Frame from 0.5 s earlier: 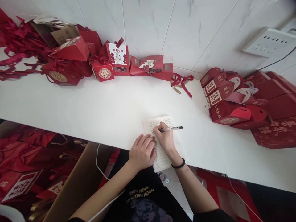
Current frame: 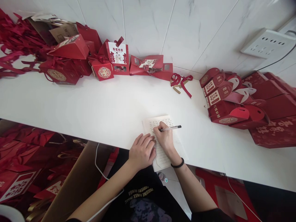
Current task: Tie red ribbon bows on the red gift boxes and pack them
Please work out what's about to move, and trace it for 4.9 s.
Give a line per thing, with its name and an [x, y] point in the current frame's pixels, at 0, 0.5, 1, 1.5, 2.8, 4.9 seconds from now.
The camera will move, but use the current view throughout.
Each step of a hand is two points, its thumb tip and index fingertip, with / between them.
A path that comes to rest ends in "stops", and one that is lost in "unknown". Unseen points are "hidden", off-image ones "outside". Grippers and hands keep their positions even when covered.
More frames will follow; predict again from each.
black and clear pen: [170, 128] [170, 128] [188, 131] [233, 151] [208, 148] [191, 144]
left hand: [154, 148]/[156, 143] [154, 147]/[156, 142] [154, 147]/[156, 141] [152, 153]/[157, 149] [153, 151]/[154, 152] [145, 107]/[145, 108]
right hand: [157, 128]/[162, 132] [158, 127]/[162, 131] [173, 123]/[175, 131] [213, 137]/[211, 143] [204, 137]/[201, 134] [39, 173]/[58, 170]

